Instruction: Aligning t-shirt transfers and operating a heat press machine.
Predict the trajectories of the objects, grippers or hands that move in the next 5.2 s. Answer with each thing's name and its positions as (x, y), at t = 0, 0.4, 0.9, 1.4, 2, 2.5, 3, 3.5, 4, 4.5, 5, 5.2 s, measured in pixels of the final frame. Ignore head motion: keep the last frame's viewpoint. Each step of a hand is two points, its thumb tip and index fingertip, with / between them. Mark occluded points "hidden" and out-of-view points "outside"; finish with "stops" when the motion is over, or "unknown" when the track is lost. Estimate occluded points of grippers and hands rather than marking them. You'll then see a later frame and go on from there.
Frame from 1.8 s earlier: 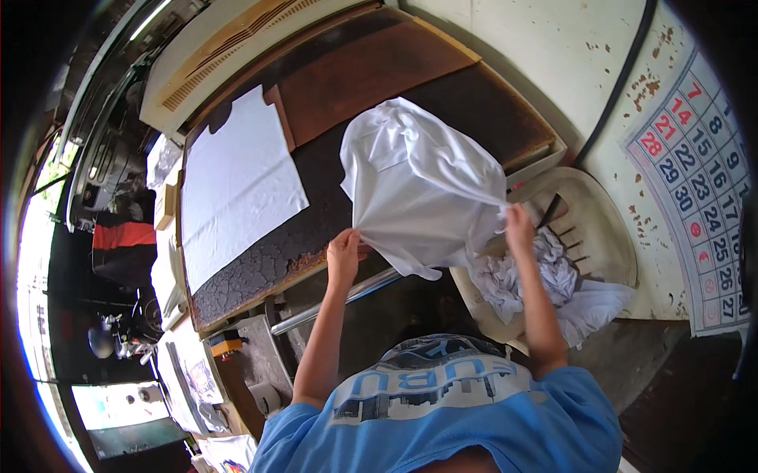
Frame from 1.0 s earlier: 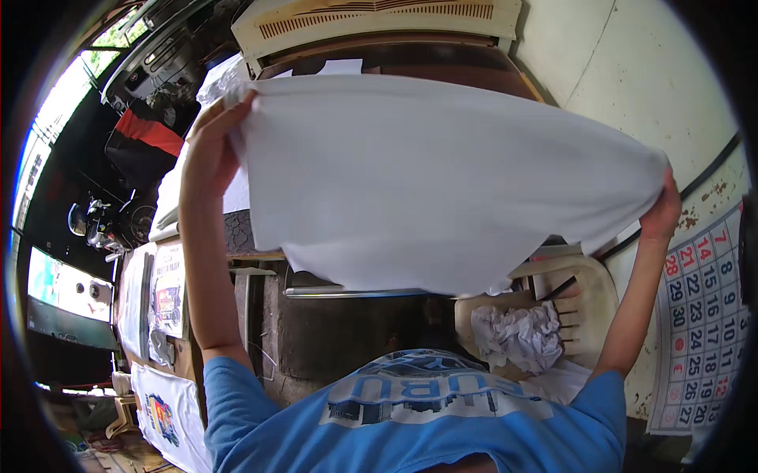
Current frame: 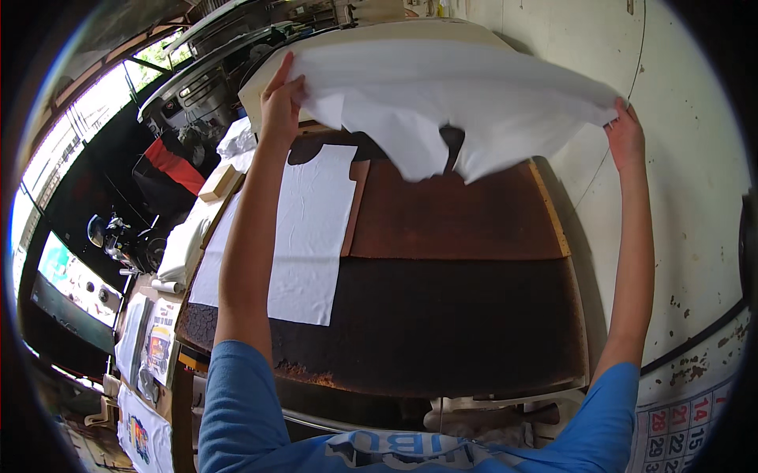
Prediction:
white sleeveless shirt panel: (450, 95) (454, 196) (450, 221) (451, 237) (438, 231) stops
printed transfer sheet: (160, 343) (160, 343) (160, 343) (160, 343) (160, 343) (160, 343) (160, 343) (156, 344) (151, 339) (115, 290) (222, 236) (257, 234)
left hand: (301, 81)/(293, 58) (358, 196)/(352, 180) (356, 271)/(355, 261) (351, 302)/(352, 293) (242, 379)/(239, 367) (191, 465)/(188, 460) (164, 411)/(159, 406) (177, 378)/(165, 369) (165, 370)/(166, 370) (107, 301)/(107, 291) (186, 256)/(193, 257) (226, 256)/(230, 258)
right hand: (618, 100)/(608, 94) (555, 190)/(553, 191) (545, 268)/(549, 268) (563, 293)/(566, 294) (492, 315)/(493, 306) (258, 364)/(254, 361) (217, 303)/(215, 301) (208, 291)/(206, 288) (180, 310)/(179, 308) (160, 295)/(157, 309) (242, 235)/(254, 225) (282, 239)/(292, 238)

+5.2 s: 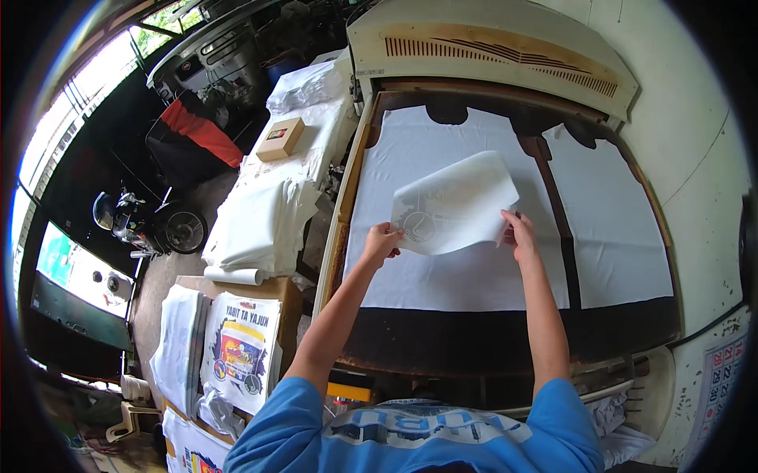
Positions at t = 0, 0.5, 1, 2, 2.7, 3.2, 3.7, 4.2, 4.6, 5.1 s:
printed transfer sheet: (456, 203) (456, 145) (453, 181) (451, 176) (458, 170) stops
printed transfer sheet: (242, 349) (242, 349) (242, 349) (242, 349) (254, 339) (213, 332) (454, 410) (564, 380) (588, 295) (642, 183)
left hand: (402, 230)/(401, 233) (399, 175)/(394, 173) (399, 209)/(389, 200) (390, 218)/(390, 213) (274, 387)/(271, 384) (224, 371)/(222, 370) (442, 450)/(442, 431) (589, 396)/(590, 377) (627, 299)/(623, 280) (621, 221)/(610, 211)
right hand: (503, 214)/(505, 213) (516, 178)/(519, 176) (508, 208)/(514, 197) (514, 209)/(517, 199) (536, 311)/(537, 302) (422, 379)/(418, 373) (545, 429)/(502, 418) (660, 379)/(653, 365) (671, 289)/(662, 281) (674, 236)/(673, 232)

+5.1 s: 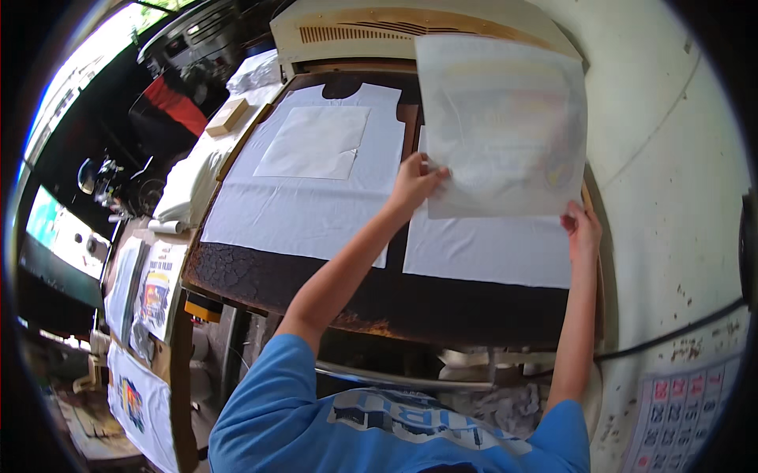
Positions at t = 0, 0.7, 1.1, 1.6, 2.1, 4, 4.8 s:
printed transfer sheet: (501, 128) (517, 165) (513, 169) (512, 168) (490, 163) stops
left hand: (447, 169)/(439, 161) (457, 194)/(458, 184) (448, 199)/(448, 191) (453, 196)/(454, 190) (380, 205)/(377, 192) (297, 346)/(300, 343) (306, 336)/(304, 337)
right hand: (573, 202)/(574, 198) (552, 205)/(553, 204) (548, 213)/(551, 207) (548, 213)/(556, 207) (512, 195)/(517, 185) (395, 358)/(394, 348) (422, 355)/(424, 360)

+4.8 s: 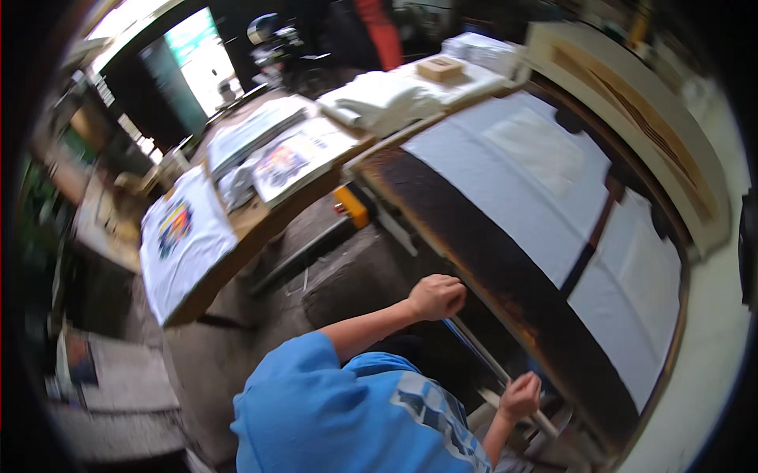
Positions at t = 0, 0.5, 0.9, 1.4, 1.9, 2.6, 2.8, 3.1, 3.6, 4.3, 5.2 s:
sliding heat press tray: (563, 248) (567, 227) (581, 211) (594, 187) (593, 165) (569, 127) (562, 120) (550, 118) hidden hidden hidden
left hand: (459, 296)/(458, 296) (486, 266)/(483, 266) (522, 230)/(518, 229) (498, 186)/(497, 172) (469, 193)/(460, 207) (457, 188)/(446, 215) (457, 191)/(443, 219) (451, 195)/(438, 222) (441, 199)/(436, 217) (439, 198)/(436, 218) (452, 265)/(449, 270)
right hand: (532, 373)/(528, 378) (557, 339)/(554, 346) (585, 295)/(582, 304) (606, 246)/(606, 252) (581, 197)/(589, 184) (598, 164)/(597, 160) (598, 160)/(600, 157) (591, 145)/(601, 149) (594, 139)/(603, 143) (595, 135)/(605, 139) (449, 181)/(442, 170)

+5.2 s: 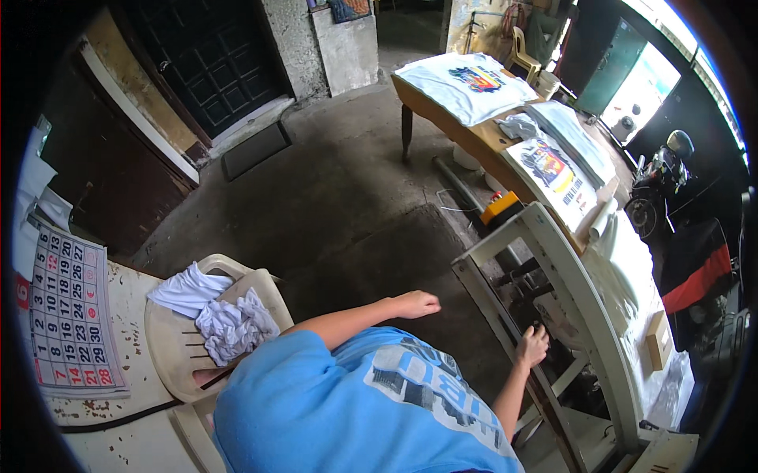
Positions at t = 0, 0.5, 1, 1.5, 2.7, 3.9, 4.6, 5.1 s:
left hand: (438, 309)/(434, 310) (326, 312)/(325, 312) (316, 261)/(315, 266) (317, 219)/(317, 224) (438, 115)/(446, 115) (469, 116)/(471, 118) (462, 125)/(459, 126) (471, 127)/(475, 127)
right hand: (531, 330)/(544, 325) (536, 333)/(538, 334) (572, 264)/(563, 269) (543, 221)/(549, 246) (520, 275)/(502, 302) (515, 265)/(498, 288) (516, 269)/(498, 293) (514, 270)/(497, 295)

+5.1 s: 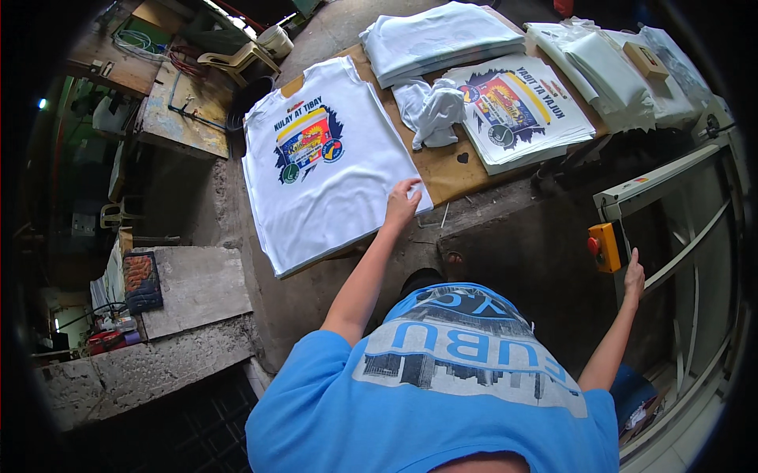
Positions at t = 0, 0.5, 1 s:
left hand: (422, 195)/(418, 186) (416, 242)/(411, 210) (385, 270)/(389, 258)
right hand: (635, 248)/(632, 262) (633, 259)/(636, 254) (517, 372)/(524, 370)

